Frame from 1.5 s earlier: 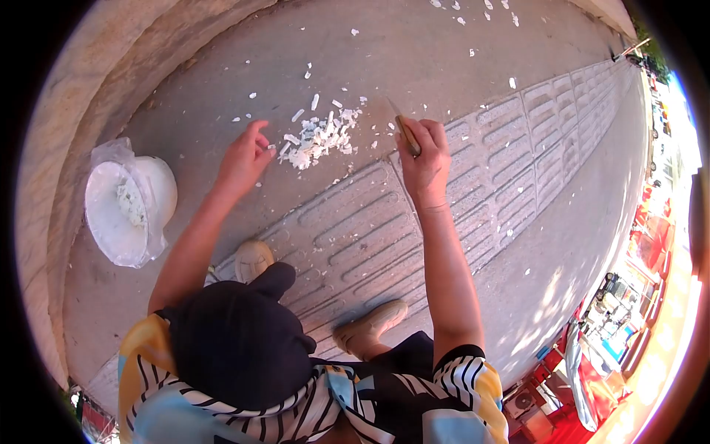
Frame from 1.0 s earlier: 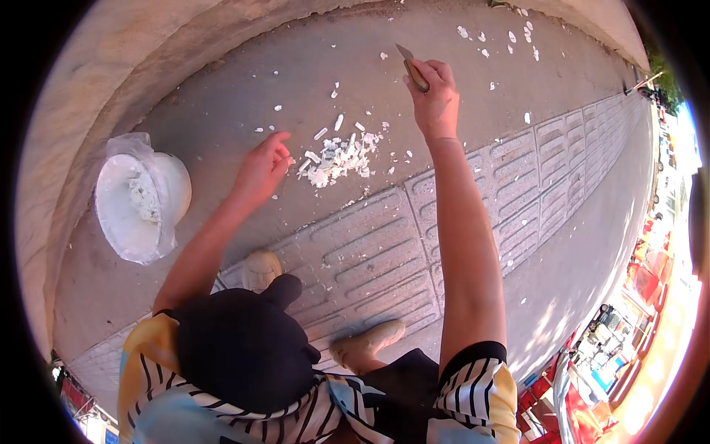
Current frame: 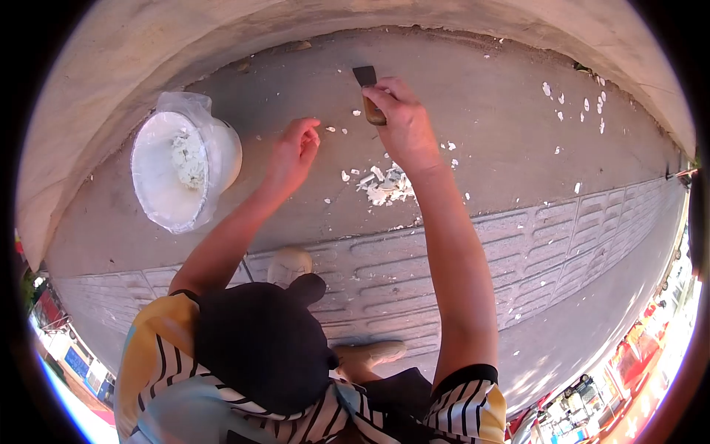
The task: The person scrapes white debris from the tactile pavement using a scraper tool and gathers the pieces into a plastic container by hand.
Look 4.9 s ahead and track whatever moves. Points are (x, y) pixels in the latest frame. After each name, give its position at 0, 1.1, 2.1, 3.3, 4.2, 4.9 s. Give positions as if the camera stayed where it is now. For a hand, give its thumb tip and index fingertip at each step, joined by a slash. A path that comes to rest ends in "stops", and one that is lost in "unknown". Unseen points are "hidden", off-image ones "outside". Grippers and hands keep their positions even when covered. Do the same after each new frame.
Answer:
wooden-handled metal scraper: (371, 95) (407, 209) (476, 219) (481, 243) (459, 236) (462, 240)
white plastic container with bag liner: (184, 164) (184, 164) (184, 164) (184, 164) (185, 168) (474, 85)
left hand: (314, 142)/(318, 125) (361, 196)/(367, 163) (379, 148)/(379, 147) (341, 176)/(346, 155) (235, 190)/(218, 146) (457, 145)/(485, 137)
right hand: (384, 115)/(368, 92) (406, 230)/(406, 209) (466, 231)/(479, 217) (474, 244)/(488, 233) (474, 254)/(472, 250) (473, 260)/(474, 254)

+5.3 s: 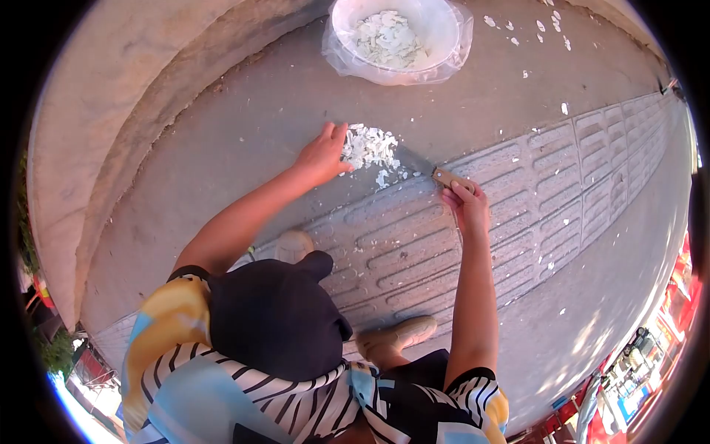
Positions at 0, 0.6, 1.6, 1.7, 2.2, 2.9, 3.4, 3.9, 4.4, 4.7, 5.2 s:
wooden-handled metal scraper: (436, 174) (417, 166) (442, 187) (433, 181) (408, 179) (448, 146) (415, 164) (419, 169) (473, 70) (434, 179) (411, 136)
pile of white debris flakes: (369, 148) (382, 146) (374, 152) (376, 153) (377, 150) (377, 142) (377, 142) (383, 142) (410, 34) (370, 151) (371, 152)
left hand: (348, 169)/(344, 127) (372, 162)/(373, 136) (342, 180)/(345, 150) (351, 179)/(356, 150) (364, 173)/(370, 152) (358, 108)/(364, 86) (351, 152)/(359, 129) (368, 150)/(378, 139) (393, 43)/(406, 12) (350, 106)/(359, 79) (354, 158)/(364, 145)
right hand: (455, 183)/(456, 180) (437, 176)/(437, 172) (464, 198)/(463, 194) (455, 191)/(454, 187) (429, 186)/(428, 181) (464, 163)/(470, 152) (421, 177)/(426, 159) (441, 176)/(438, 174) (513, 97)/(505, 95) (460, 188)/(460, 181) (428, 137)/(430, 128)

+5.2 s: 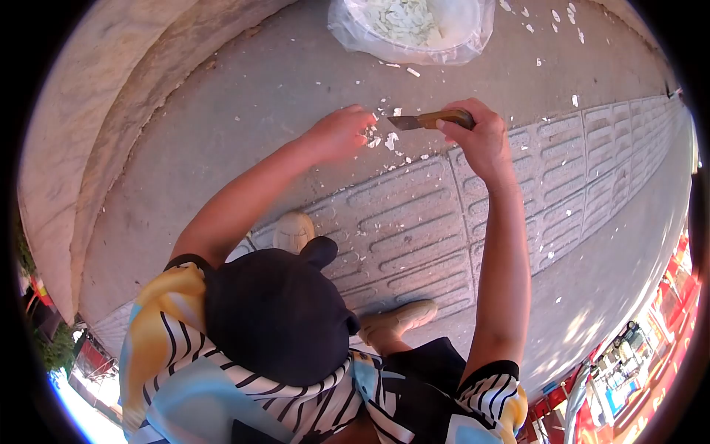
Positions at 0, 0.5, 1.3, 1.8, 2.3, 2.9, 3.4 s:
wooden-handled metal scraper: (426, 120) (438, 94) (404, 142) (454, 170) (419, 154) (477, 171) (447, 178)
pile of white debris flakes: (380, 134) (385, 136) (385, 136) (385, 136) (393, 134) (397, 126) (397, 126)
left hand: (360, 139)/(371, 125) (375, 90)/(389, 70) (362, 158)/(363, 129) (365, 139)/(375, 115) (376, 139)/(386, 124) (390, 139)/(403, 121) (401, 151)/(404, 144)
right hand: (444, 122)/(447, 113) (439, 108)/(439, 90) (411, 178)/(408, 154) (477, 182)/(474, 179) (445, 168)/(441, 165) (502, 183)/(500, 179) (455, 191)/(464, 186)

